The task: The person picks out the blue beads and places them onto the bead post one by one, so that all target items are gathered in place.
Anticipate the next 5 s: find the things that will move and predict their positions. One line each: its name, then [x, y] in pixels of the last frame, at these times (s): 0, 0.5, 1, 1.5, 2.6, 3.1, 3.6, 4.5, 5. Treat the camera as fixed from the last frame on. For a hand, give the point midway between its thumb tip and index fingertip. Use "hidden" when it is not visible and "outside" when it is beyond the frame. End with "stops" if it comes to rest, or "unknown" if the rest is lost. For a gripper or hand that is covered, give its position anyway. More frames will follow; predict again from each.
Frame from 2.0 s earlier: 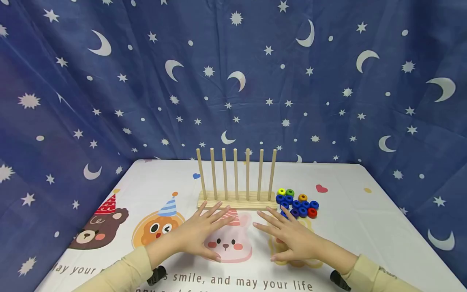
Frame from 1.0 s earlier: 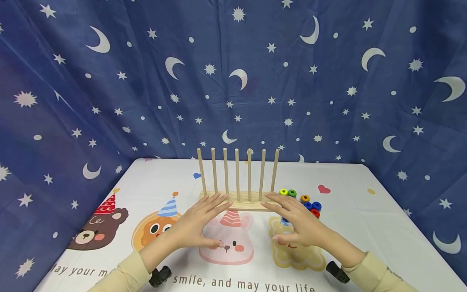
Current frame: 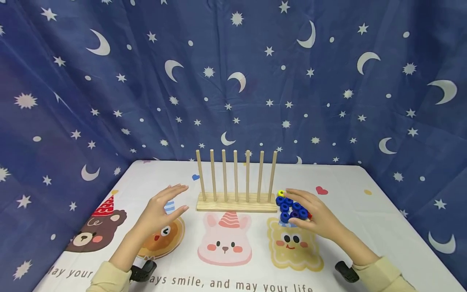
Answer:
blue bead: [315, 207] [315, 207] [315, 207] [315, 207] [315, 207] [315, 207] [315, 206] [299, 203] [280, 202]
left hand: [188, 198] [181, 200] [188, 197] [201, 197] [202, 201] stops
right hand: [285, 207] [303, 200] [311, 200] [311, 202] [312, 208] [312, 209] [313, 208] [297, 203] [279, 203]

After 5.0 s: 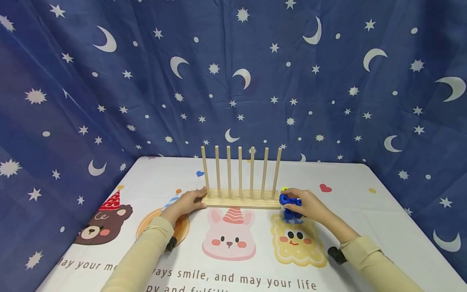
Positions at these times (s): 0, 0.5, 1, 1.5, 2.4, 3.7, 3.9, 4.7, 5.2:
blue bead: [285, 199] [262, 197] [247, 192] [235, 185] [220, 159] [218, 142] [217, 143] [216, 145] [219, 195]
right hand: [283, 200] [259, 197] [245, 192] [234, 185] [219, 160] [215, 143] stops

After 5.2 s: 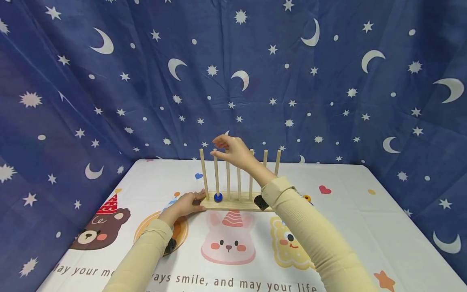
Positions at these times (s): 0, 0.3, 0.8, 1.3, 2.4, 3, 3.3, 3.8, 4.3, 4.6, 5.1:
right hand: [212, 148] [212, 147] [217, 145] [222, 146] [262, 166] [278, 183] [288, 190] [298, 199] [305, 203] [308, 202] [309, 205]

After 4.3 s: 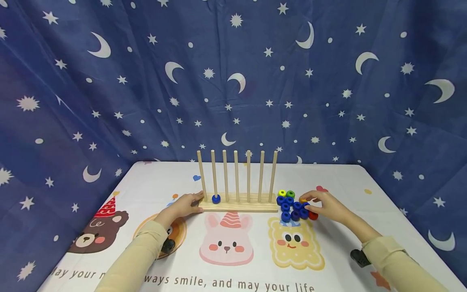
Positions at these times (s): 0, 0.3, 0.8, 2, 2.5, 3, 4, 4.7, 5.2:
blue bead: [306, 206] [306, 206] [306, 206] [306, 206] [306, 205] [307, 203] [305, 200] [294, 200] [285, 200]
right hand: [302, 203] [305, 202] [307, 205] [304, 209] [305, 208] [305, 207] [301, 203] [292, 201] [282, 201]

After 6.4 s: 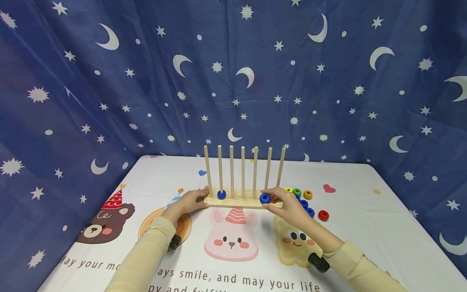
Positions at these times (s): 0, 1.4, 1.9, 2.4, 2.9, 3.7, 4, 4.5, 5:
blue bead: [265, 199] [243, 182] [239, 169] [232, 158] [228, 149] [221, 143] stops
right hand: [261, 199] [239, 181] [236, 169] [230, 158] [225, 150] [218, 144] [217, 139] [217, 142] [217, 144]

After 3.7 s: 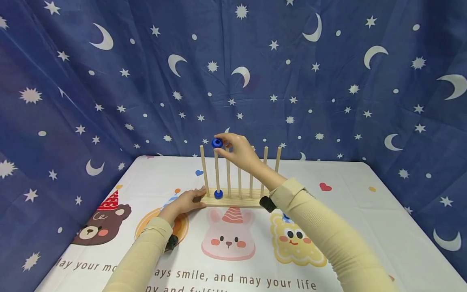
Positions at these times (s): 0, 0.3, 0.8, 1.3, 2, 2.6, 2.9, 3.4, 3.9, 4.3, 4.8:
blue bead: [217, 143] [216, 139] [216, 141] [216, 143] [215, 146] [218, 190] stops
right hand: [214, 144] [213, 139] [213, 141] [213, 143] [212, 147] [212, 147] [212, 146] [213, 145] [217, 143] [221, 147] [228, 152]

